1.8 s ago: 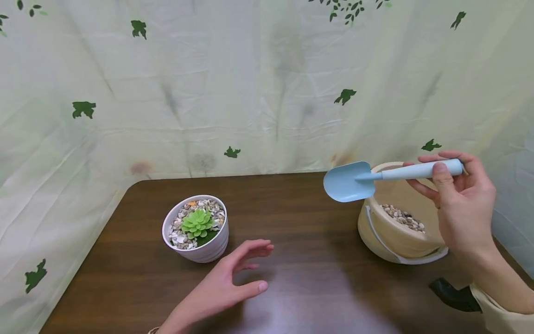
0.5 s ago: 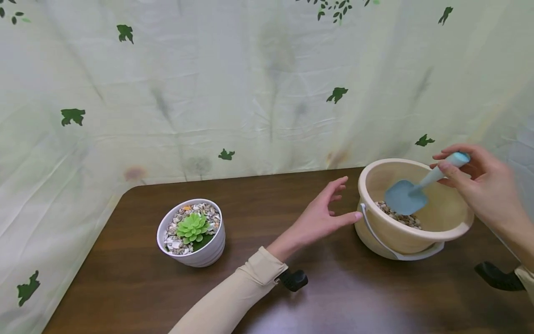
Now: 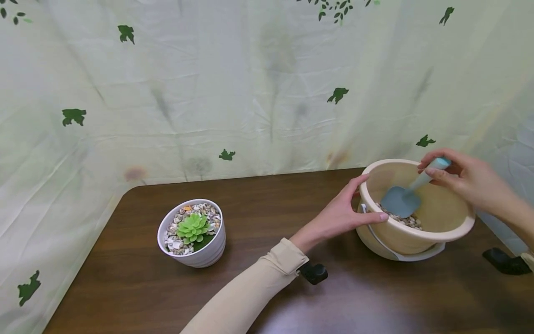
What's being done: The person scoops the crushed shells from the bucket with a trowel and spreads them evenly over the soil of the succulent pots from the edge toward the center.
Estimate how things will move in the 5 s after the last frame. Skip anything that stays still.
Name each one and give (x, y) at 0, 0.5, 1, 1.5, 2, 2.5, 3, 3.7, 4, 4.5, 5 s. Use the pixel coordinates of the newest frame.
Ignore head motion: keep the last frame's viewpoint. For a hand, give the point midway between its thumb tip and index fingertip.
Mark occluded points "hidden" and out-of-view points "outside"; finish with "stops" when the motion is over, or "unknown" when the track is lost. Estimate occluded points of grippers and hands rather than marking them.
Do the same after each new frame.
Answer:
light blue plastic trowel: (412, 189) (417, 203) (406, 204) (402, 200) (412, 198) (426, 192) (433, 188) (419, 182) (402, 181) (384, 178) (374, 177)
left hand: (369, 193) (369, 194) (369, 195) (369, 195) (369, 195) (369, 195) (368, 194) (353, 213) (337, 220) (307, 232) (273, 254)
right hand: (414, 169) (413, 176) (405, 177) (411, 173) (437, 173) (467, 169) (477, 171) (468, 169) (448, 168) (427, 164) (418, 161)

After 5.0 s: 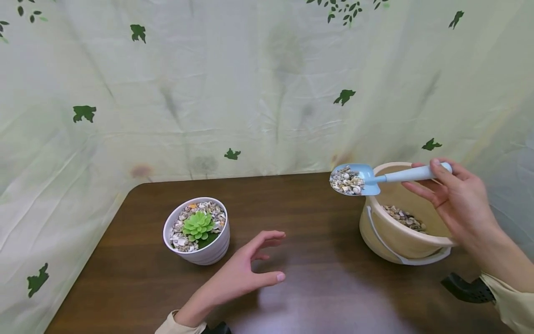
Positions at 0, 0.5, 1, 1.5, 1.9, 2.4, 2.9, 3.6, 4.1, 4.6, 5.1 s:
light blue plastic trowel: (380, 179) (376, 180) (370, 181) (357, 183) (342, 186) (320, 189) (296, 193) (265, 199) (254, 199) (252, 197) (250, 195)
left hand: (277, 254) (221, 274) (158, 270) (160, 239) (170, 226) (178, 223) stops
right hand: (425, 164) (418, 163) (410, 165) (396, 165) (380, 167) (355, 168) (329, 172) (292, 179) (278, 181) (275, 180) (272, 178)

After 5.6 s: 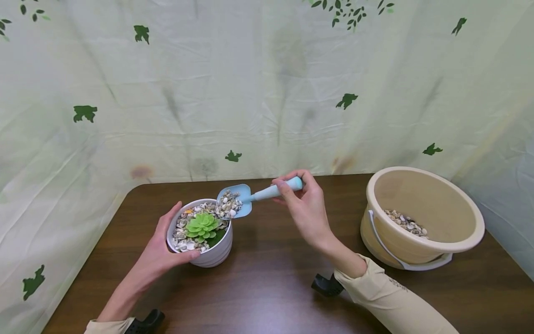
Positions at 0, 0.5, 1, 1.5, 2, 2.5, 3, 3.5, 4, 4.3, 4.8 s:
right hand: (273, 182) (273, 183) (273, 184) (272, 185) (271, 185) (268, 187) (270, 186) (271, 189) (269, 191) stops

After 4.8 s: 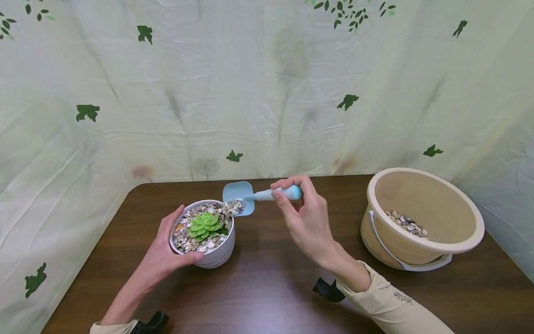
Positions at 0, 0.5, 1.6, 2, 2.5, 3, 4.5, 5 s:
light blue plastic trowel: (255, 197) (254, 197) (253, 199) (252, 200) (250, 203) (247, 205) (285, 192) (325, 194)
right hand: (270, 193) (268, 194) (266, 199) (264, 201) (260, 208) (257, 214) (314, 180) (364, 169)

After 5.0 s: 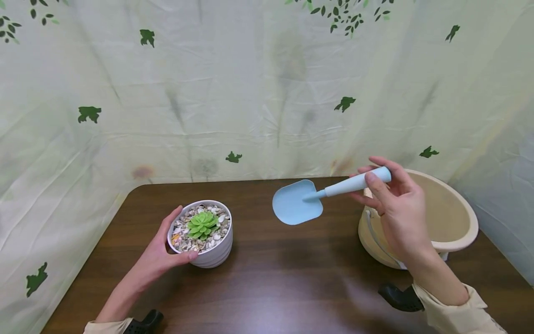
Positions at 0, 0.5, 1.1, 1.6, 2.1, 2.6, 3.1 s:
light blue plastic trowel: (322, 193) (372, 176) (427, 164) (425, 198) (412, 216) (405, 215) (399, 215)
right hand: (360, 168) (417, 153) (477, 133) (443, 157) (408, 180) (399, 180) (400, 179)

